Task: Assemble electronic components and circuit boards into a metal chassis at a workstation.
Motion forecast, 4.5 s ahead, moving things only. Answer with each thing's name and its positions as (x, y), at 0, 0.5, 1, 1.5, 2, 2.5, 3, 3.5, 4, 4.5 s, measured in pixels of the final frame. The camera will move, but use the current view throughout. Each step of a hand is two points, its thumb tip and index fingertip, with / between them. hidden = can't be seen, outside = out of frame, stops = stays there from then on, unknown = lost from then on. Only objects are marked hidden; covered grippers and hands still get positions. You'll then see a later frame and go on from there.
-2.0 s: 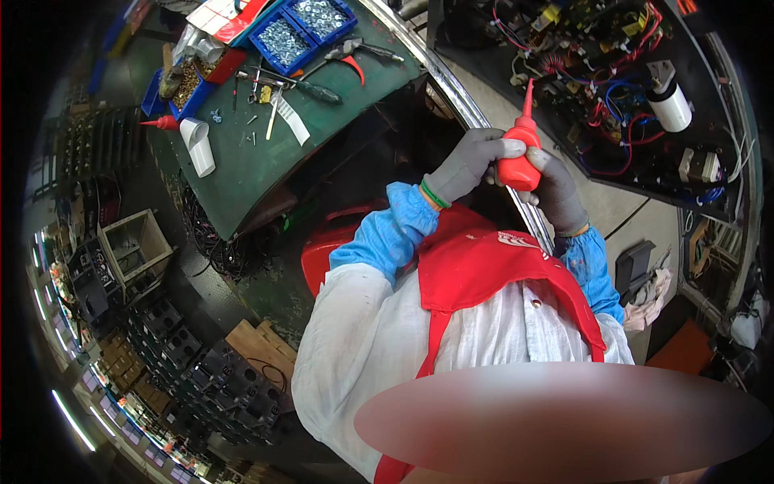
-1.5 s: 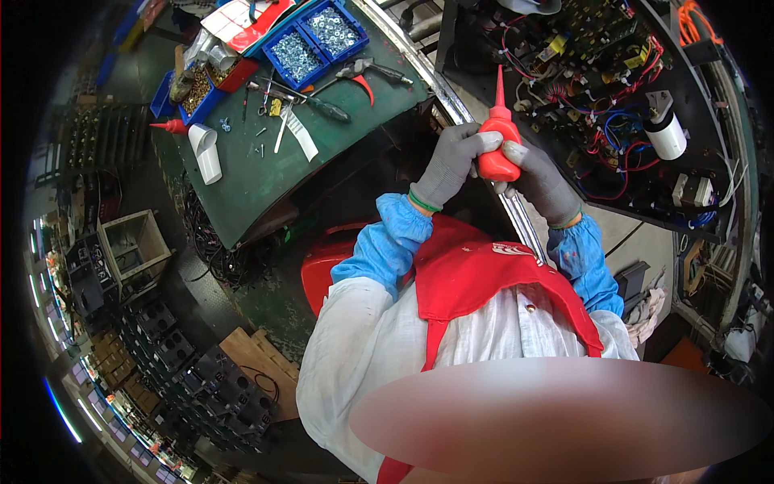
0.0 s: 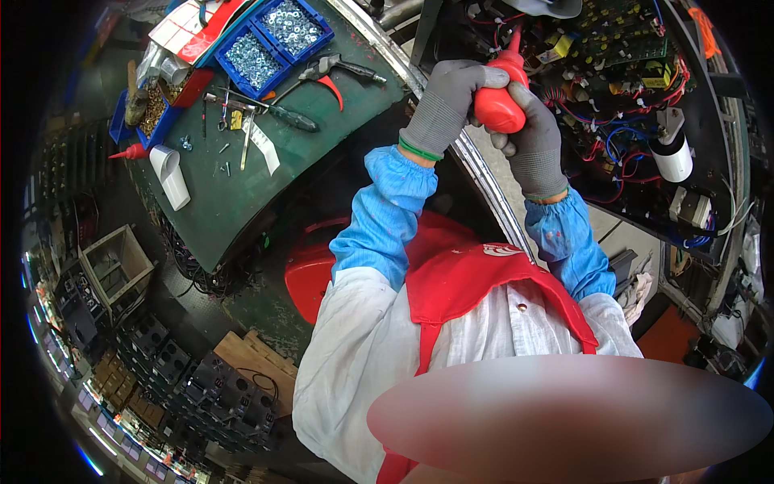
red squeeze bottle with long nozzle: (502, 92) (501, 88) (496, 87) (489, 84) (490, 87) (495, 97) (499, 134) (536, 101) (536, 84) (533, 77)
left hand: (495, 74)/(502, 88) (494, 64)/(499, 81) (490, 64)/(496, 78) (484, 63)/(490, 77) (483, 67)/(493, 75) (486, 79)/(497, 91) (491, 122)/(499, 124) (525, 80)/(522, 92) (521, 60)/(519, 74) (521, 47)/(524, 66)
right hand: (523, 85)/(496, 103) (517, 80)/(493, 100) (516, 79)/(489, 94) (509, 77)/(483, 94) (509, 79)/(485, 97) (513, 90)/(491, 110) (525, 135)/(491, 140) (567, 101)/(535, 115) (569, 82)/(539, 100) (564, 70)/(534, 95)

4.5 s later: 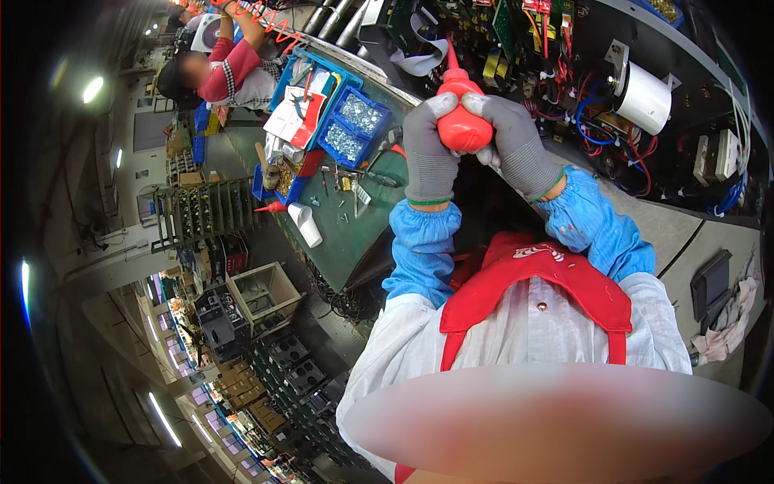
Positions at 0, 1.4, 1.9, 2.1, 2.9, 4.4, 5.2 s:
red squeeze bottle with long nozzle: (462, 114) (442, 110) (426, 113) (433, 115) (434, 110) (449, 175) (695, 241)
left hand: (442, 97)/(462, 106) (421, 89)/(446, 103) (408, 94)/(437, 104) (419, 100)/(445, 114) (429, 89)/(442, 101) (433, 163)/(444, 157) (414, 75)/(410, 50)
right hand: (475, 96)/(469, 127) (453, 93)/(445, 124) (435, 104)/(429, 124) (441, 107)/(436, 128) (441, 103)/(433, 121) (448, 181)/(448, 161) (695, 253)/(692, 208)

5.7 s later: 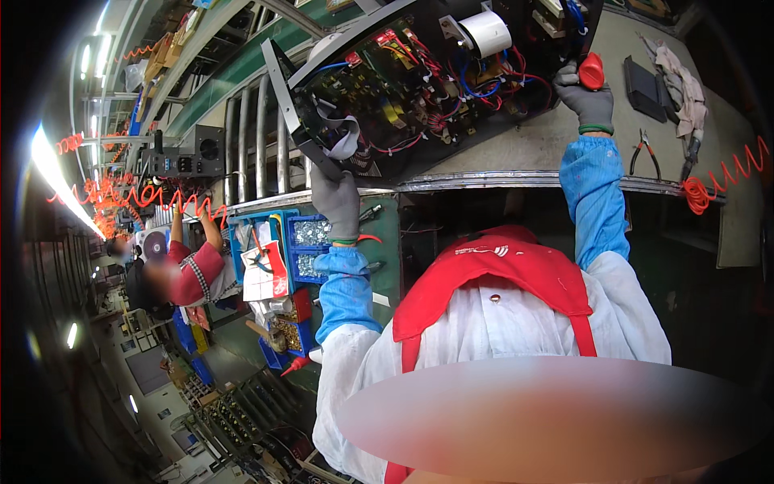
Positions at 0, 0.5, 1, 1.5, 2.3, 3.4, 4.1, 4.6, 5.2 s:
red squeeze bottle with long nozzle: (591, 73) (604, 101) (585, 28) outside outside outside outside outside (575, 13)
black metal chassis with circuit boards: (429, 82) (442, 91) (409, 40) (403, 38) (418, 57) (416, 54) (424, 63) (424, 51) (423, 45)
left hand: (343, 173)/(328, 156) (339, 180)/(325, 158) (296, 126)/(293, 116) (285, 70)/(285, 69) (281, 53)/(278, 49) (292, 44)/(289, 43) (285, 51)/(283, 47) (287, 61)/(283, 52) (296, 82)/(289, 74)
right hand: (595, 71)/(577, 58) (610, 99)/(594, 83) (592, 29)/(560, 16) outside outside outside outside outside (578, 12)/(560, 4)

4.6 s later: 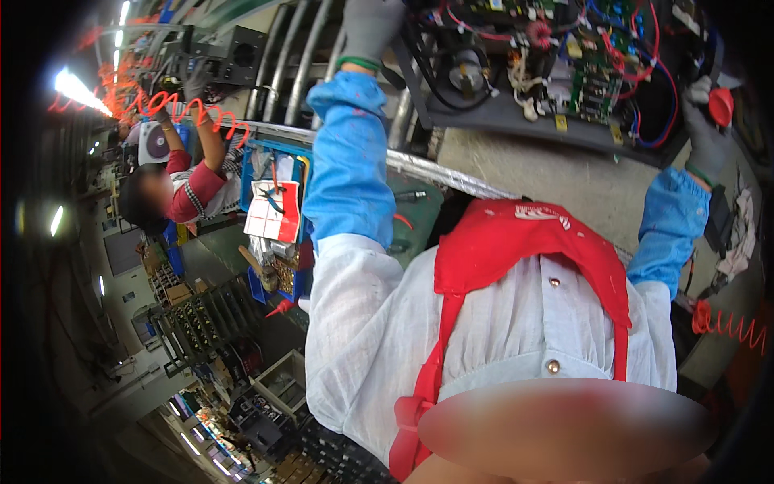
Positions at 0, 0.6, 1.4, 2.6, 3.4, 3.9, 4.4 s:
red squeeze bottle with long nozzle: (721, 106) (718, 142) (685, 218) (487, 207) (482, 200) (491, 175) (485, 149)
black metal chassis with circuit boards: (554, 58) (561, 57) (570, 111) (598, 127) stops
left hand: outside (389, 22)/(382, 8) (429, 116)/(409, 90) (463, 176)/(476, 188) (460, 174)/(477, 184) (473, 149)/(489, 155) (467, 123)/(477, 122)
right hand: (723, 110)/(708, 81) (722, 146)/(712, 124) (688, 227)/(679, 201) (486, 174)/(479, 193) (481, 167)/(474, 188) (498, 145)/(488, 161) (485, 127)/(478, 129)

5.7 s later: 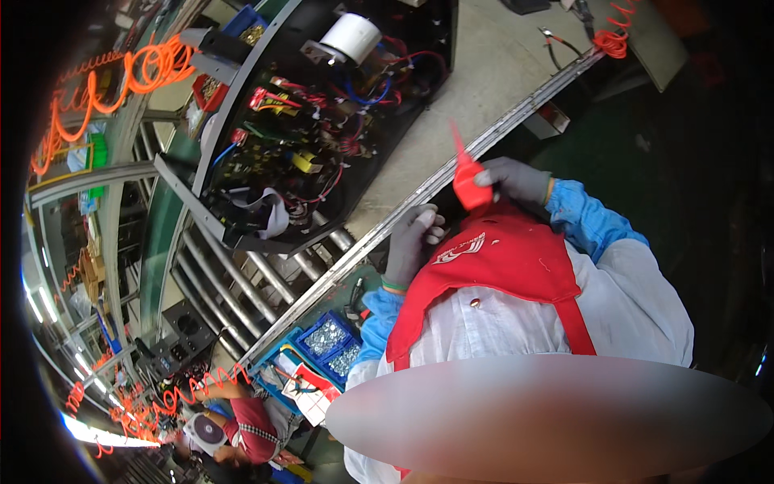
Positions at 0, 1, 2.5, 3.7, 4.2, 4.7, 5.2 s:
red squeeze bottle with long nozzle: (470, 179) (567, 9) stops
small red-and-black cutting pliers: (555, 45) (537, 43) (367, 190) hidden hidden hidden hidden
left hand: (427, 213)/(435, 209) (495, 143)/(489, 148) (382, 220)/(383, 215) (390, 244)/(392, 236) (378, 229)/(380, 223) (383, 234)/(385, 230) (388, 233)/(390, 230)
right hand: (480, 178)/(475, 187) (531, 46)/(542, 50) (372, 199)/(371, 177) (352, 179)/(352, 158) (352, 195)/(362, 175) (352, 198)/(359, 184) (346, 193)/(349, 185)

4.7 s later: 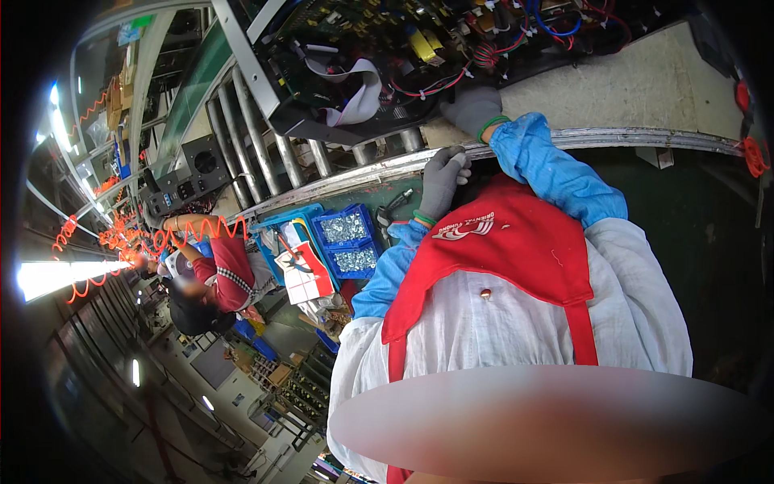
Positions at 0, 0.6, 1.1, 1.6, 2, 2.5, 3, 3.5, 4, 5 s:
black metal chassis with circuit boards: (447, 42) (447, 42) (447, 42) (447, 42) (447, 42) (447, 42) (447, 42) (447, 42) outside outside
small red-and-black cutting pliers: hidden hidden hidden hidden (500, 124) (617, 135) (718, 120) (732, 125) (732, 125) hidden
left hand: (460, 156)/(463, 151) (466, 158)/(467, 154) (456, 100)/(448, 98) (467, 67)/(460, 62) (403, 187)/(405, 173) (395, 171)/(389, 160) (491, 145)/(481, 132) (570, 126)/(549, 108) outside unknown
right hand: (444, 100)/(457, 89) (438, 91)/(445, 83) (447, 96)/(450, 91) (449, 88)/(450, 79) (510, 140)/(505, 112) (605, 146)/(611, 139) (704, 119)/(716, 125) unknown

